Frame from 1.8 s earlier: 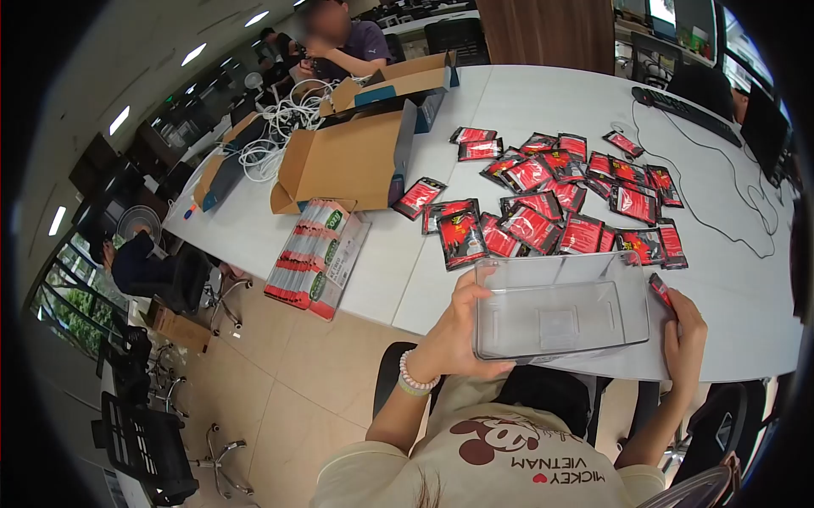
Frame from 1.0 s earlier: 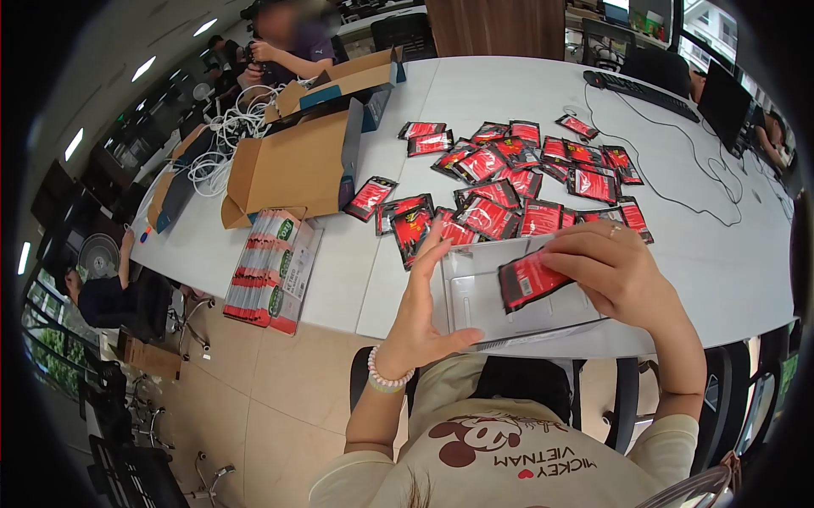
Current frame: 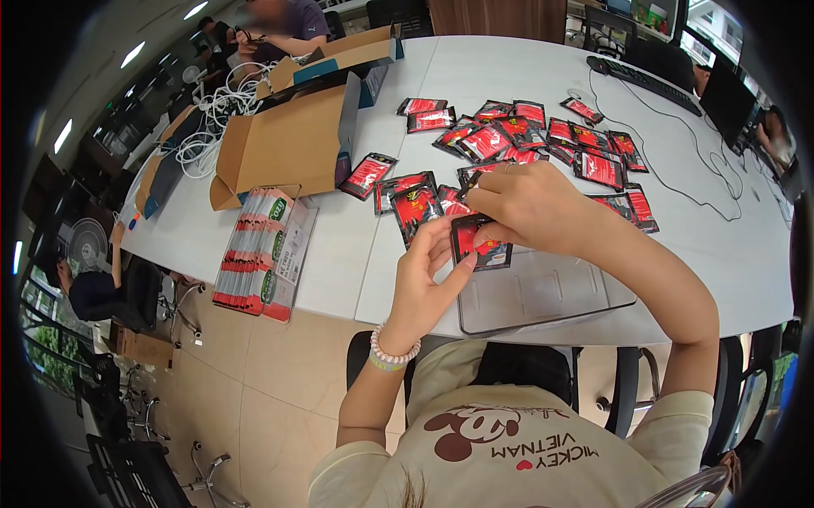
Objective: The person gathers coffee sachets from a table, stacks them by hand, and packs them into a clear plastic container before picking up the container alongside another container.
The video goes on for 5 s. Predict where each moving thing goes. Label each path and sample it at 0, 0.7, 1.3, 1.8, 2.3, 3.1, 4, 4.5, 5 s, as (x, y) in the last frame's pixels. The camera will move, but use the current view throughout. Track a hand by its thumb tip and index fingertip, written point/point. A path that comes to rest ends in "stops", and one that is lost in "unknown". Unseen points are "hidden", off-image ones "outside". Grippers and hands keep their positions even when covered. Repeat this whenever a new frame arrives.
stack of red and black coffee sachets: hidden (505, 179) (504, 138) (452, 132) (438, 130) (491, 142) (432, 125) (483, 146) (502, 164)
red and black coffee sachet: (473, 209) (473, 209) (473, 209) (473, 209) (473, 209) (473, 209) (493, 166) (521, 158) (511, 162)
left hand: (472, 259)/(460, 216) (496, 186)/(471, 162) (509, 162)/(489, 123) (453, 125)/(470, 128) (434, 123)/(454, 121) (498, 157)/(499, 154) (444, 131)/(456, 119) (490, 140)/(502, 145) (512, 176)/(510, 162)
right hand: (486, 243)/(486, 206) (527, 203)/(531, 171) (520, 170)/(533, 164) (511, 184)/(497, 156) (503, 184)/(507, 152) (506, 147)/(490, 139) (512, 176)/(508, 166) (542, 155)/(524, 155) (535, 156)/(509, 152)

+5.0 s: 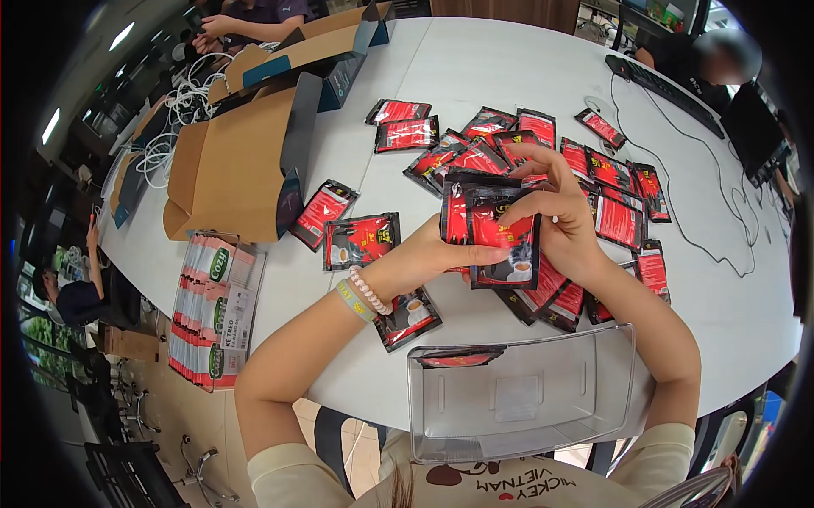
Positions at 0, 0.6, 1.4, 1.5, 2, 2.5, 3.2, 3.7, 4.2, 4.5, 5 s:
stack of red and black coffee sachets: (491, 226) (434, 182) (464, 192) (479, 202) (463, 184) (503, 225) (486, 209) (498, 217) (487, 223) (486, 229) (487, 233)
red and black coffee sachet: (534, 292) (532, 278) (503, 192) (490, 199) (491, 185) hidden hidden hidden hidden hidden hidden
left hand: (502, 256)/(503, 221) (427, 172)/(457, 174) (496, 221)/(495, 205) (508, 252)/(508, 218) (470, 222)/(478, 201) (484, 246)/(489, 178) (488, 236)/(480, 176) (488, 222)/(476, 189) (479, 211)/(476, 198) (473, 203)/(480, 204) (474, 205)/(478, 206)
right hand: (539, 218)/(502, 219) (554, 298)/(525, 245) (503, 217)/(515, 199) (485, 236)/(496, 210) (494, 218)/(518, 154) (503, 245)/(485, 198) (495, 233)/(495, 192) (497, 231)/(496, 186) (486, 260)/(483, 214) (484, 263)/(486, 221) (485, 264)/(482, 210)

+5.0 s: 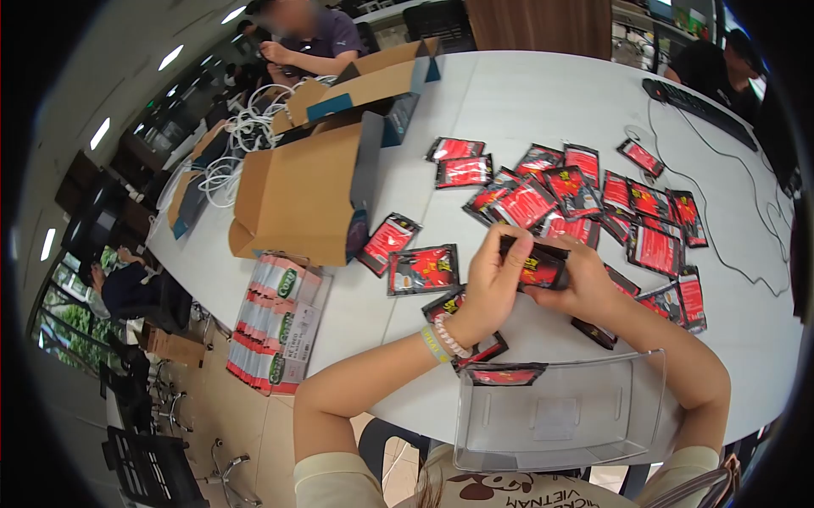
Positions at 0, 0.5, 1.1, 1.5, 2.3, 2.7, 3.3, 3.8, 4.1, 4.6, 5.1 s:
stack of red and black coffee sachets: (535, 264) (538, 265) (543, 263) (662, 224) (521, 395) (507, 400) (504, 415) stops
stack of red and black coffee sachets: (572, 192) (572, 192) (572, 192) (572, 192) (572, 192) (572, 192) (572, 192) (571, 189) (572, 178) (493, 231) (449, 221)
red and black coffee sachet: hidden hidden hidden hidden (525, 203) (525, 203) (525, 203) (525, 203) (525, 203) (525, 203) (517, 230)
left hand: (524, 239)/(528, 240) (528, 244)/(528, 242) (531, 240)/(531, 238) (474, 224)/(518, 209) (483, 329)/(547, 318) (516, 373)/(545, 362) (483, 266)/(533, 270) (489, 238)/(513, 235) (516, 221)/(522, 210) (492, 221)/(499, 204) (470, 220)/(444, 186)
right hand: (533, 292)/(531, 244) (526, 299)/(530, 241) (533, 296)/(531, 257) (630, 276)/(641, 219) (504, 434)/(529, 392) (495, 430)/(522, 386) (618, 311)/(614, 300) (570, 203)/(594, 194) (572, 188)/(585, 184) (519, 252)/(525, 229) (531, 253)/(538, 230)

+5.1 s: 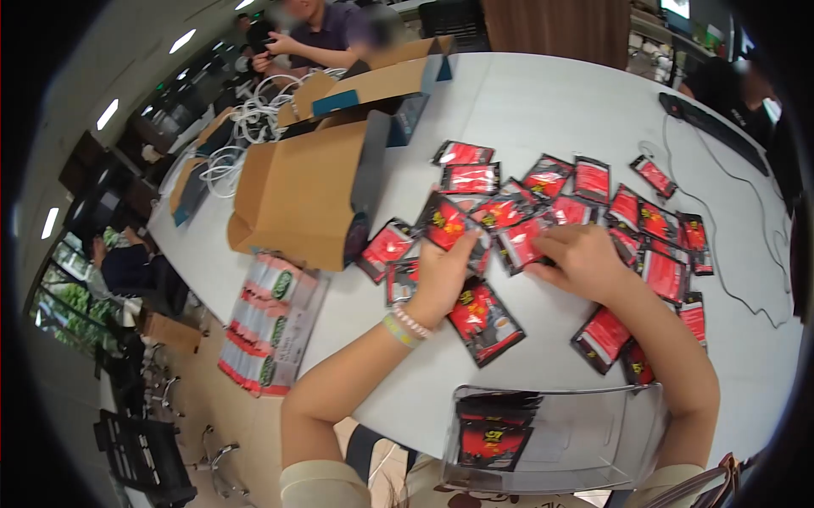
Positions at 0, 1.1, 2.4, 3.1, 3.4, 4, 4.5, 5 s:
stack of red and black coffee sachets: (452, 231) (458, 232) (477, 248) (460, 243) (468, 247) (472, 247) (482, 243) (508, 246)
red and black coffee sachet: (521, 244) (529, 219) hidden hidden hidden hidden hidden hidden
red and black coffee sachet: (547, 177) (547, 177) (547, 177) (560, 202) (561, 208) (552, 215) (544, 216) (526, 241)
left hand: (474, 233)/(448, 194) (438, 207)/(449, 188) (472, 216)/(485, 194) (456, 210)/(467, 191) (473, 223)/(481, 199) (486, 229)/(493, 208) (491, 234)/(488, 206) (537, 278)/(488, 203)
right hand: (534, 272)/(543, 248) (552, 218)/(544, 206) (555, 218)/(568, 194) (554, 239)/(555, 226) (553, 240)/(555, 233) (549, 242)/(560, 209) (569, 226)/(553, 192) (537, 244)/(529, 215)

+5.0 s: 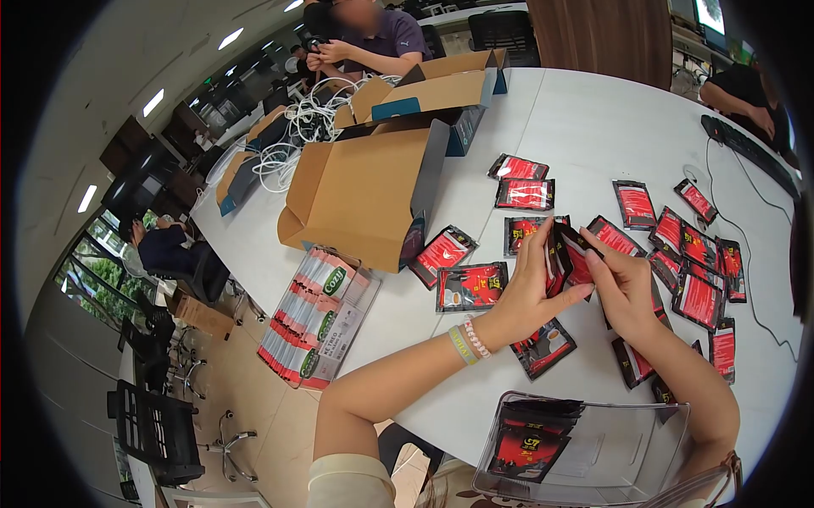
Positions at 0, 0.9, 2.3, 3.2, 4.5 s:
stack of red and black coffee sachets: (562, 260) (541, 257) (536, 261) (563, 280) (579, 259)
red and black coffee sachet: (528, 236) (528, 236) (562, 235) (573, 281) hidden
left hand: (586, 293)/(546, 218) (570, 279)/(542, 216) (559, 259)/(529, 214) (554, 281)/(563, 223) (575, 251)/(569, 239)
right hand: (589, 260)/(584, 232) (577, 283)/(570, 241) (592, 264)/(593, 258) (560, 319)/(572, 236) (573, 278)/(582, 234)

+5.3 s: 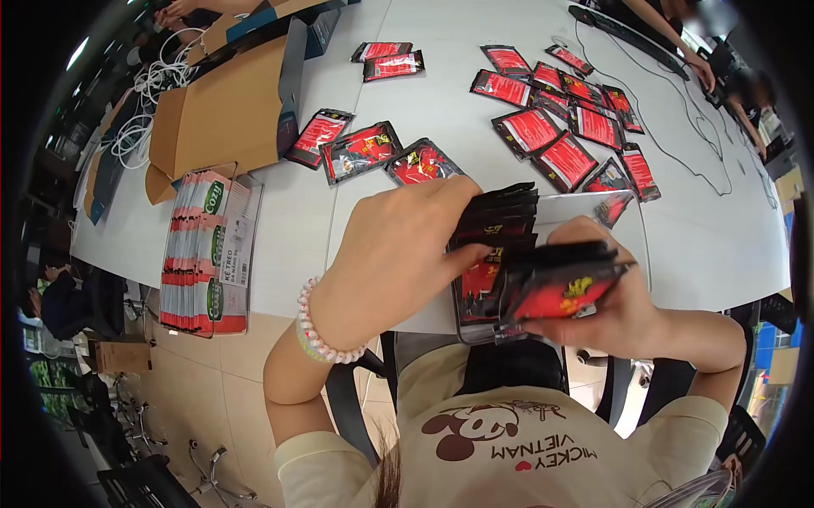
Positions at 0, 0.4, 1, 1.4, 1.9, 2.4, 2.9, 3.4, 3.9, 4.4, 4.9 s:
stack of red and black coffee sachets: (491, 235) (490, 220) (495, 220) (505, 216) (495, 218) (503, 225) stops
stack of red and black coffee sachets: (560, 287) (516, 288) (500, 281) (510, 270) (507, 275) stops
red and black coffee sachet: (527, 131) (527, 131) (527, 131) (527, 131) (527, 131) (527, 127) (513, 96) (509, 70) (443, 80) (451, 83) (452, 84)
red and black coffee sachet: (501, 88) (501, 88) (501, 88) (501, 88) (501, 88) (501, 88) (484, 84) (450, 40) stops
left hand: (476, 260)/(475, 187) (461, 238)/(467, 209) (518, 313)/(464, 187) (515, 274)/(460, 178) (495, 259)/(470, 179) (483, 106)/(492, 110) (508, 98)/(512, 88) (474, 71)/(484, 80) (445, 64)/(456, 65) (468, 74)/(466, 68) (461, 61)/(466, 72)
right hand: (534, 328)/(539, 267) (512, 333)/(521, 246) (508, 358)/(531, 223) (520, 323)/(562, 301) (530, 324)/(578, 279) (534, 160)/(527, 100) (504, 114)/(521, 94) (526, 98)/(522, 71) (500, 119)/(493, 79) (510, 73)/(516, 50) (520, 76)/(512, 62)

